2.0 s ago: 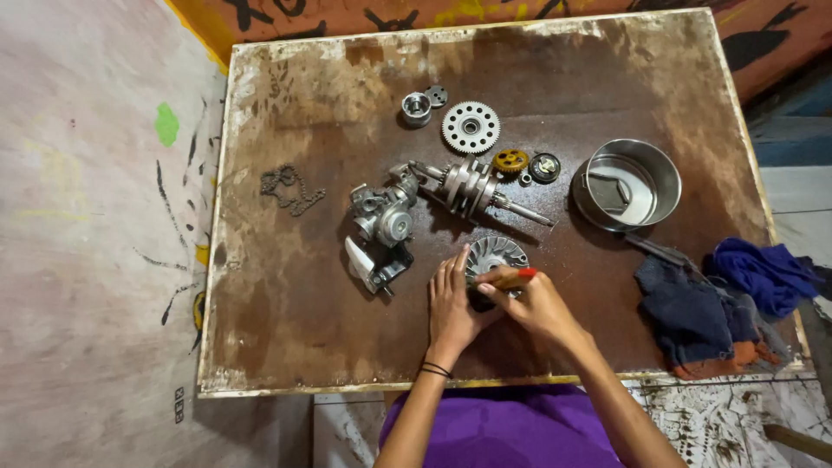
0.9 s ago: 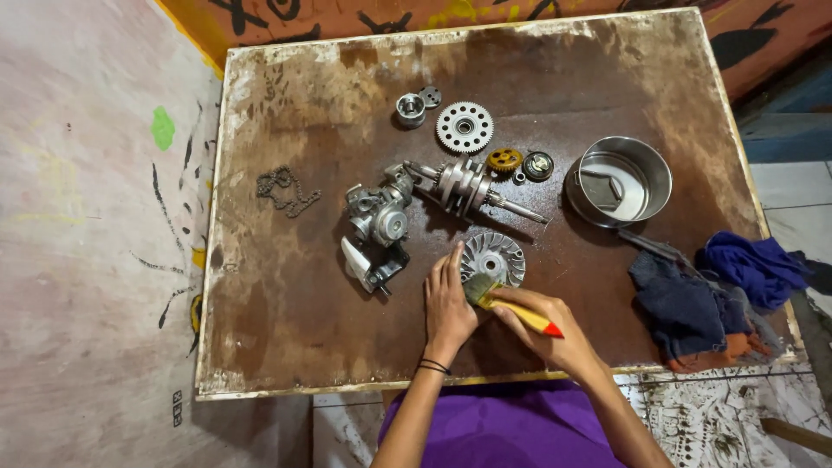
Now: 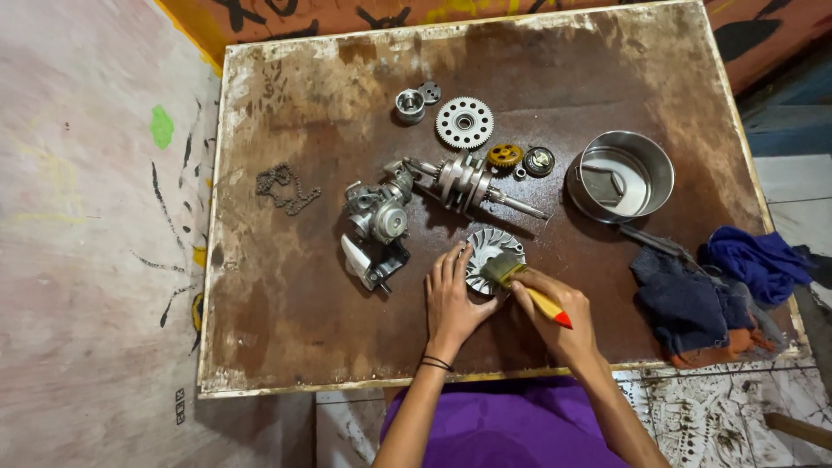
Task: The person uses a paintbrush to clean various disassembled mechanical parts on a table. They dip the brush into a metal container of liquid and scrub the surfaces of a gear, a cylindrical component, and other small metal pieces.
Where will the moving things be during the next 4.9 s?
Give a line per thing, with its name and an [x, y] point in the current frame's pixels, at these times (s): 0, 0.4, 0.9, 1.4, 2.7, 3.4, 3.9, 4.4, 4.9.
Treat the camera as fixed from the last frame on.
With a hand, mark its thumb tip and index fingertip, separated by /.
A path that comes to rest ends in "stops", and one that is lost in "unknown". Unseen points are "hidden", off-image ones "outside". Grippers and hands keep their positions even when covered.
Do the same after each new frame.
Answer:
yellow paintbrush with red tip: [529, 290] [521, 299] [533, 291] [532, 297] [531, 289] [525, 281] [532, 285] [544, 269] [584, 299]
right hand: [516, 287]/[516, 273] [509, 298]/[510, 285] [519, 288]/[519, 278] [518, 294]/[516, 283] [519, 287]/[517, 275] [513, 272]/[511, 264] [523, 280]/[516, 274] [532, 258]/[529, 259] [578, 288]/[564, 287]

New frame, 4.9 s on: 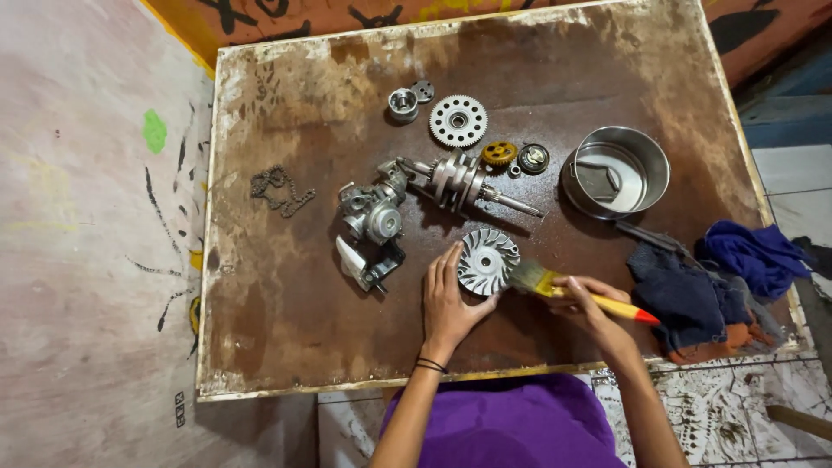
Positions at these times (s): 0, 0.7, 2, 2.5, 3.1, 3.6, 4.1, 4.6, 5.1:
yellow paintbrush with red tip: [580, 294] [607, 310] [587, 318] [585, 318] [579, 326] [579, 325] [577, 327] [586, 329] [586, 332]
round finned silver wheel: [487, 261] [482, 259] [456, 115] stops
steel crankshaft: [458, 182] [458, 182] [458, 182] [458, 182] [458, 182] [458, 182] [459, 178] [464, 188] [481, 195]
left hand: [495, 295]/[457, 244] [502, 304]/[484, 224] [477, 141]/[450, 64] [355, 255]/[321, 232] [391, 242]/[327, 206] [427, 231]/[371, 173] [483, 206]/[445, 144] [454, 210]/[473, 154] [500, 206]/[504, 158]
right hand: [573, 283]/[559, 283] [602, 295]/[586, 291] [579, 307]/[567, 306] [578, 307]/[567, 303] [571, 317]/[563, 309] [573, 316]/[564, 308] [569, 318]/[560, 310] [578, 320]/[570, 311] [579, 322]/[570, 314]

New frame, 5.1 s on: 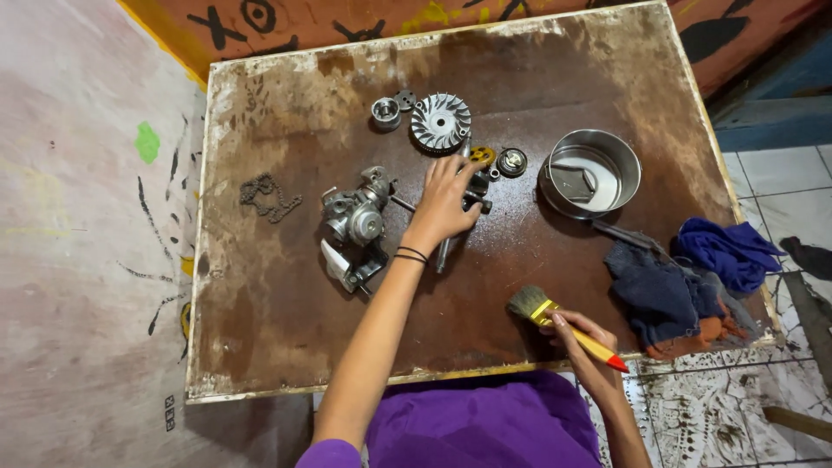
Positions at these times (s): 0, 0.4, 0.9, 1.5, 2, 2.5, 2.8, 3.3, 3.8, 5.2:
yellow paintbrush with red tip: [566, 329] [568, 327] [661, 233] [601, 179] [571, 245] [527, 281] [531, 272] [534, 275] [534, 274] [529, 266]
steel crankshaft: [459, 198] [462, 203] [465, 214] [461, 247] stops
left hand: [478, 207]/[480, 162] [470, 226]/[481, 187] [480, 233]/[486, 195] [485, 269]/[478, 230] [486, 263]/[460, 209] [476, 262]/[450, 203] [475, 262]/[452, 203] [474, 267]/[462, 209] [482, 270]/[458, 211] [480, 278]/[432, 234]
right hand: [558, 319]/[551, 312] [560, 316]/[554, 308] [654, 220]/[675, 209] [587, 172]/[586, 159] [551, 245]/[550, 224] [516, 273]/[513, 258] [522, 264]/[511, 253] [522, 268]/[508, 260] [521, 266]/[511, 256] [516, 260]/[511, 248]

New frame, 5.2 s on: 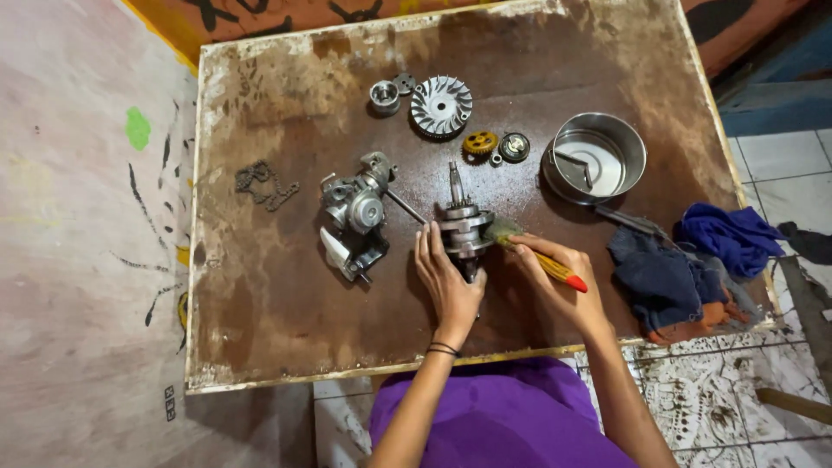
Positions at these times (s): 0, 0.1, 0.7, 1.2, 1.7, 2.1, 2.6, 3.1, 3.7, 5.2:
yellow paintbrush with red tip: [536, 256] [534, 256] [552, 251] [559, 260] [549, 253] [536, 259] [546, 264] [553, 252] [552, 258] [553, 250]
right hand: [522, 251]/[516, 238] [520, 251]/[514, 237] [536, 245]/[527, 238] [542, 253]/[535, 246] [534, 246]/[527, 240] [523, 248]/[521, 237] [536, 253]/[527, 242] [547, 244]/[531, 240] [540, 248]/[533, 236] [545, 242]/[536, 236]

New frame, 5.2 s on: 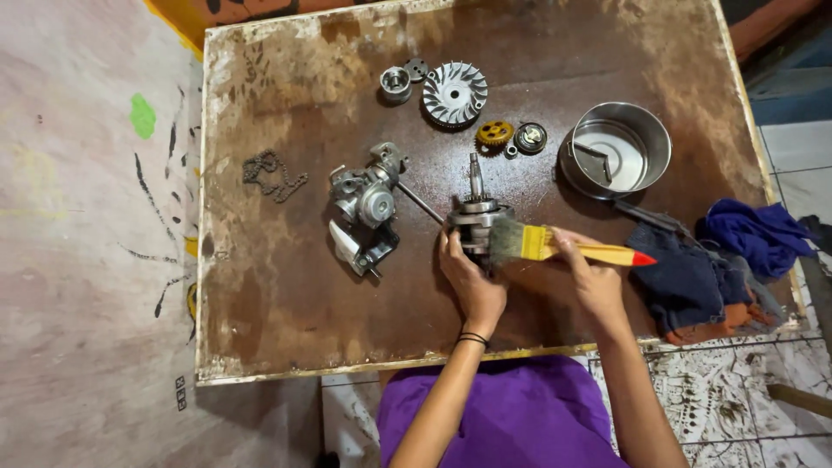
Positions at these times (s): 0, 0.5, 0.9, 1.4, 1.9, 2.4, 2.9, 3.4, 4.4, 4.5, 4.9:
yellow paintbrush with red tip: [569, 248] [572, 240] [572, 244] [572, 240] [570, 237] [575, 243] [565, 253] [565, 238] [566, 229] stops
right hand: [561, 240]/[552, 233] [561, 229]/[560, 221] [554, 236]/[552, 224] [554, 229]/[555, 219] [553, 230]/[553, 221] [560, 234]/[553, 225] [541, 243]/[545, 226] [539, 235]/[543, 219] [550, 220]/[553, 211] [538, 230]/[552, 212] [543, 225]/[550, 212]

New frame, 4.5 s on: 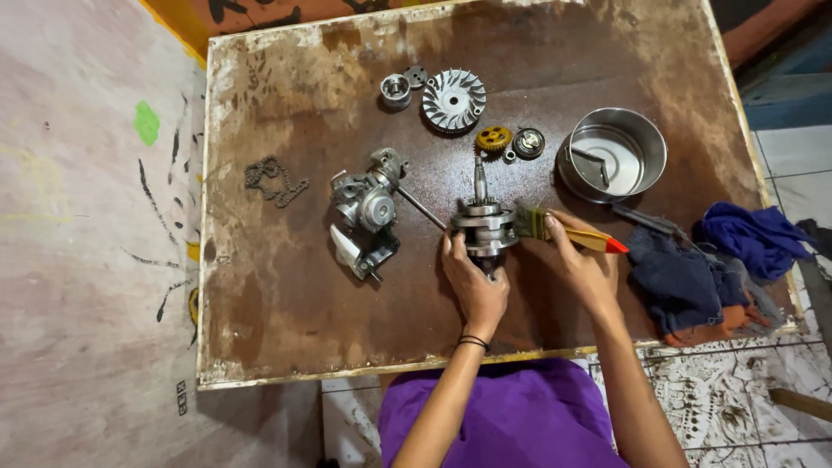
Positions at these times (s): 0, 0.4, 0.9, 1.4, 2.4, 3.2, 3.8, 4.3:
yellow paintbrush with red tip: [567, 231] [563, 230] [627, 170] [601, 168] [527, 184] [534, 179] [526, 177] [532, 190]
right hand: [541, 231]/[554, 214] [545, 226]/[552, 214] [617, 162]/[625, 152] [575, 166]/[573, 147] [509, 176]/[507, 159] [516, 164]/[513, 152] [504, 164]/[505, 153] [514, 181]/[512, 171]

